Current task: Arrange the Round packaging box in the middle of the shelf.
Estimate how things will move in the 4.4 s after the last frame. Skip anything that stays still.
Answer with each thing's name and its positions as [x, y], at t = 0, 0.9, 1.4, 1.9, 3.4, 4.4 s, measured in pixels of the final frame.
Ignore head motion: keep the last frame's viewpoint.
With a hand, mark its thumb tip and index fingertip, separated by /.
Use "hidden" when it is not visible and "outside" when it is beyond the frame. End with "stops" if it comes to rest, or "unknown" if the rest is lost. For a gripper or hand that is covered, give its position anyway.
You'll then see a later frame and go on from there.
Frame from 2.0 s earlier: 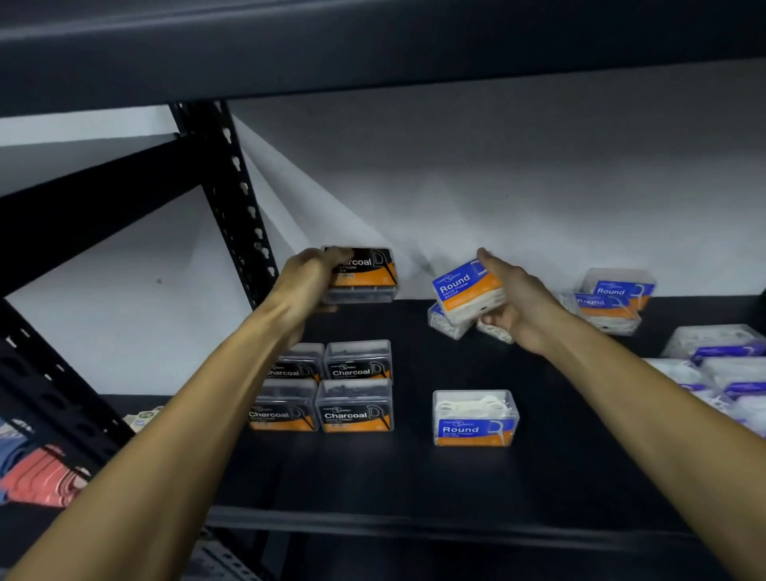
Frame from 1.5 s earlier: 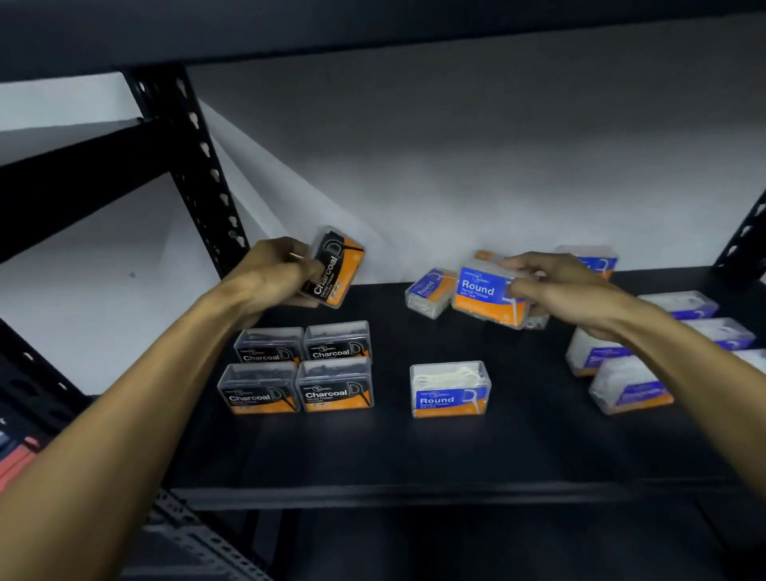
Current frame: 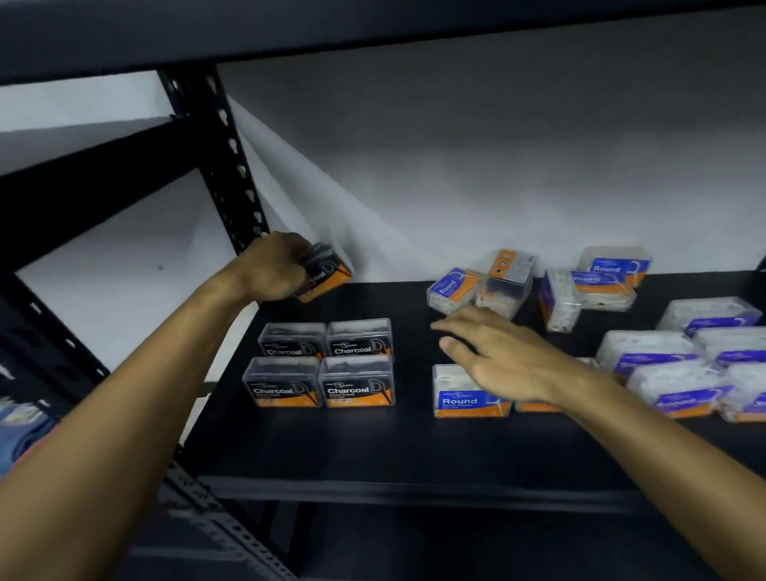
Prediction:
black Charcoal floss pick box: [321, 272] [312, 311] [313, 312] [312, 313] [283, 315] [283, 315]
black Charcoal floss pick box: [511, 270] [511, 270] [511, 270] [511, 270] [525, 259] [423, 213]
left hand: [298, 276]/[309, 278] [292, 304]/[312, 296] [300, 304]/[316, 297] [297, 309]/[314, 304] [541, 283]/[495, 254] [418, 213]/[430, 223]
right hand: [439, 336]/[426, 317] [421, 355]/[418, 335] [420, 356]/[418, 335] [420, 356]/[419, 337] [574, 302]/[565, 278] [480, 298]/[443, 272]

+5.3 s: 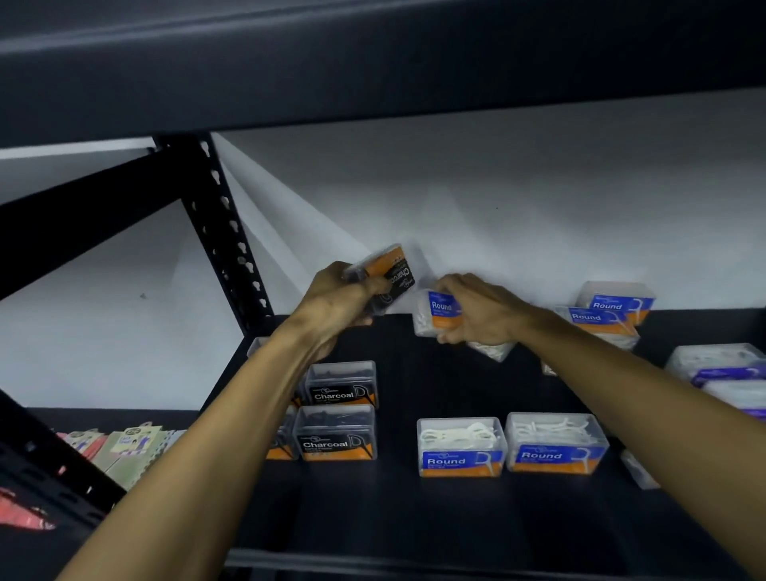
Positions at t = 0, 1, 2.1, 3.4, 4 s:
black Charcoal floss pick box: [385, 277] [364, 287] [352, 345] [349, 344] [329, 341]
blue Round floss pick box: [439, 310] [478, 321] [456, 356] [444, 393] [446, 392]
blue Round floss pick box: [493, 349] [493, 349] [493, 349] [493, 349] [501, 329]
left hand: [388, 282]/[379, 276] [350, 272]/[370, 279] [348, 349]/[355, 335] [353, 335]/[362, 317] [492, 322]/[472, 285]
right hand: [438, 340]/[435, 288] [473, 314]/[467, 293] [452, 360]/[441, 329] [437, 398]/[422, 352] [563, 305]/[565, 294]

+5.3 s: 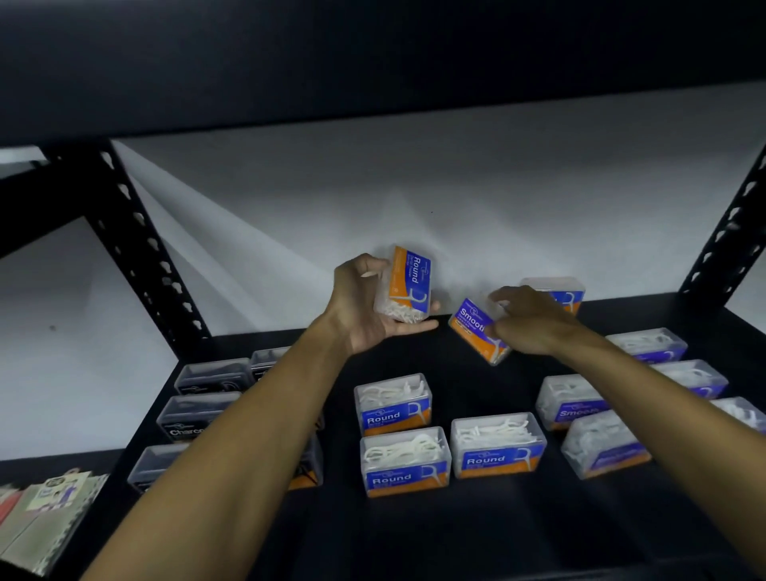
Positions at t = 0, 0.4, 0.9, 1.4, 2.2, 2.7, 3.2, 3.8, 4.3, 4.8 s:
blue Round floss pick box: [405, 284] [397, 290] [415, 315] [479, 354] [491, 388] [489, 388] stops
purple Smooth floss pick box: [481, 329] [476, 327] [506, 316] [556, 312] [547, 346] [543, 358] [542, 357] [539, 364] stops
blue Round floss pick box: [542, 328] [542, 328] [542, 328] [542, 328] [542, 328] [542, 328] [542, 328] [545, 318] [547, 320] [495, 300]
left hand: [393, 264]/[423, 276] [407, 269]/[407, 279] [407, 287]/[409, 285] [474, 331]/[464, 311] [476, 397]/[475, 368] [472, 397]/[475, 369] [477, 391]/[476, 360] [537, 333]/[518, 301] [535, 338]/[529, 321] [487, 335]/[480, 283]
right hand: [483, 328]/[488, 293] [479, 329]/[483, 288] [513, 318]/[504, 273] [574, 323]/[556, 278] [578, 359]/[542, 325] [576, 366]/[536, 331] [572, 368]/[536, 325] [593, 288]/[577, 272] [571, 301]/[563, 275] [553, 305]/[546, 268]

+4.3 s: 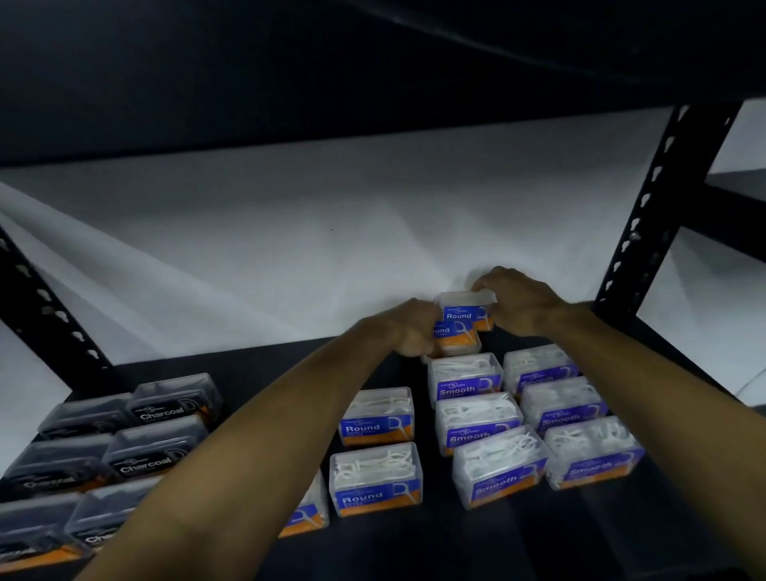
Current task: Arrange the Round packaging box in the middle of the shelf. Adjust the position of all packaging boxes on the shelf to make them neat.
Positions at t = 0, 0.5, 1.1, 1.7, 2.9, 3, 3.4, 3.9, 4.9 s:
blue Round floss pick box: [455, 337] [395, 320] [345, 315] [284, 380] [294, 381] [294, 381] [292, 383] [280, 381] [280, 381]
blue Round floss pick box: [467, 309] [458, 312] [438, 309] [361, 347] [343, 377] [343, 377] [348, 378] [358, 379] [383, 380]
left hand: [444, 356]/[442, 337] [390, 356]/[386, 301] [342, 303]/[336, 300] [281, 380]/[289, 359] [290, 390]/[298, 362] [291, 392]/[298, 364] [299, 368]/[301, 350] [442, 342]/[436, 318] [477, 374]/[466, 351]
right hand: [478, 317]/[473, 290] [463, 321]/[459, 282] [449, 311]/[439, 271] [370, 345]/[357, 310] [350, 376]/[339, 342] [352, 376]/[340, 340] [362, 355]/[354, 330] [499, 313]/[483, 299] [534, 355]/[535, 343]

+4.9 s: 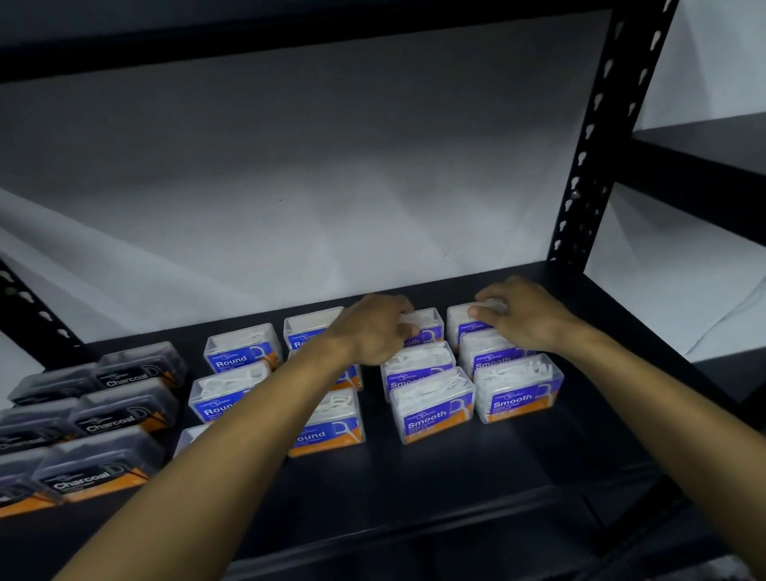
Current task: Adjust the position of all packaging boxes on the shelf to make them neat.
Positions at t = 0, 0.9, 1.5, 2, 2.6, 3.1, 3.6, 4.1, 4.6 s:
purple Smooth floss pick box: [418, 364] [418, 364] [418, 364] [425, 358] [430, 350] [430, 350] [431, 343] stops
purple Smooth floss pick box: [432, 405] [432, 405] [432, 405] [432, 405] [432, 405] [432, 405] [432, 405] [450, 396] [451, 378]
purple Smooth floss pick box: [518, 387] [518, 387] [518, 387] [518, 387] [518, 387] [518, 387] [518, 387] [511, 387] [507, 369]
left hand: [419, 327]/[412, 309] [427, 325]/[421, 313] [419, 323]/[420, 285] [410, 368]/[416, 334] [419, 356]/[416, 320] [418, 354]/[416, 318] [426, 335]/[417, 310] [426, 445]/[414, 396] [420, 421]/[419, 378]
right hand: [471, 306]/[475, 298] [468, 305]/[474, 294] [496, 301]/[506, 272] [504, 344]/[494, 319] [500, 333]/[496, 316] [499, 333]/[503, 312] [514, 328]/[522, 307] [503, 424]/[530, 357] [499, 397]/[525, 339]

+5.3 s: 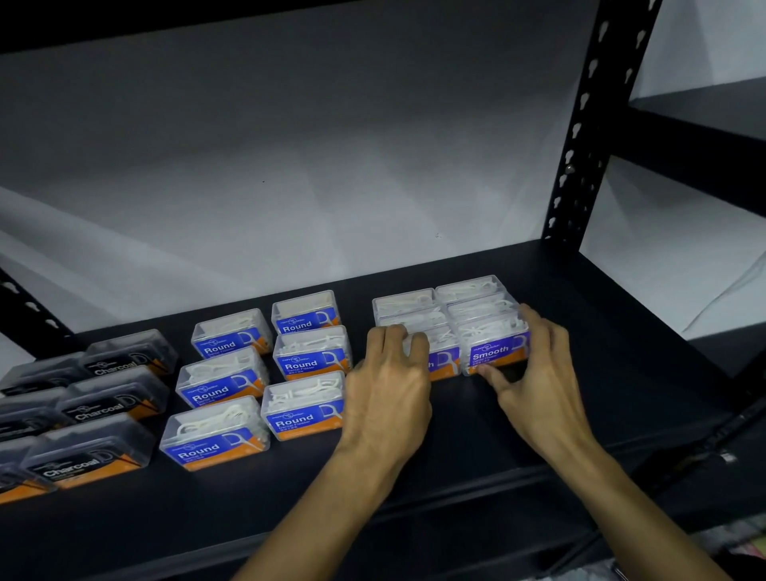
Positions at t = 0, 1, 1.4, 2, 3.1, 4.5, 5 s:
blue Round floss pick box: [305, 311] [305, 311] [305, 311] [305, 311] [305, 311] [285, 322] [284, 322]
left hand: [412, 400]/[410, 355] [431, 365]/[384, 322] [437, 363]/[397, 321] [437, 363]/[397, 320] [431, 352]/[352, 270] [233, 343]/[245, 322] [233, 335]/[245, 298]
right hand: [478, 372]/[518, 303] [508, 359]/[504, 284] [504, 357]/[493, 289] [503, 356]/[491, 288] [506, 336]/[513, 250] [297, 320]/[285, 299] [294, 319]/[284, 284]

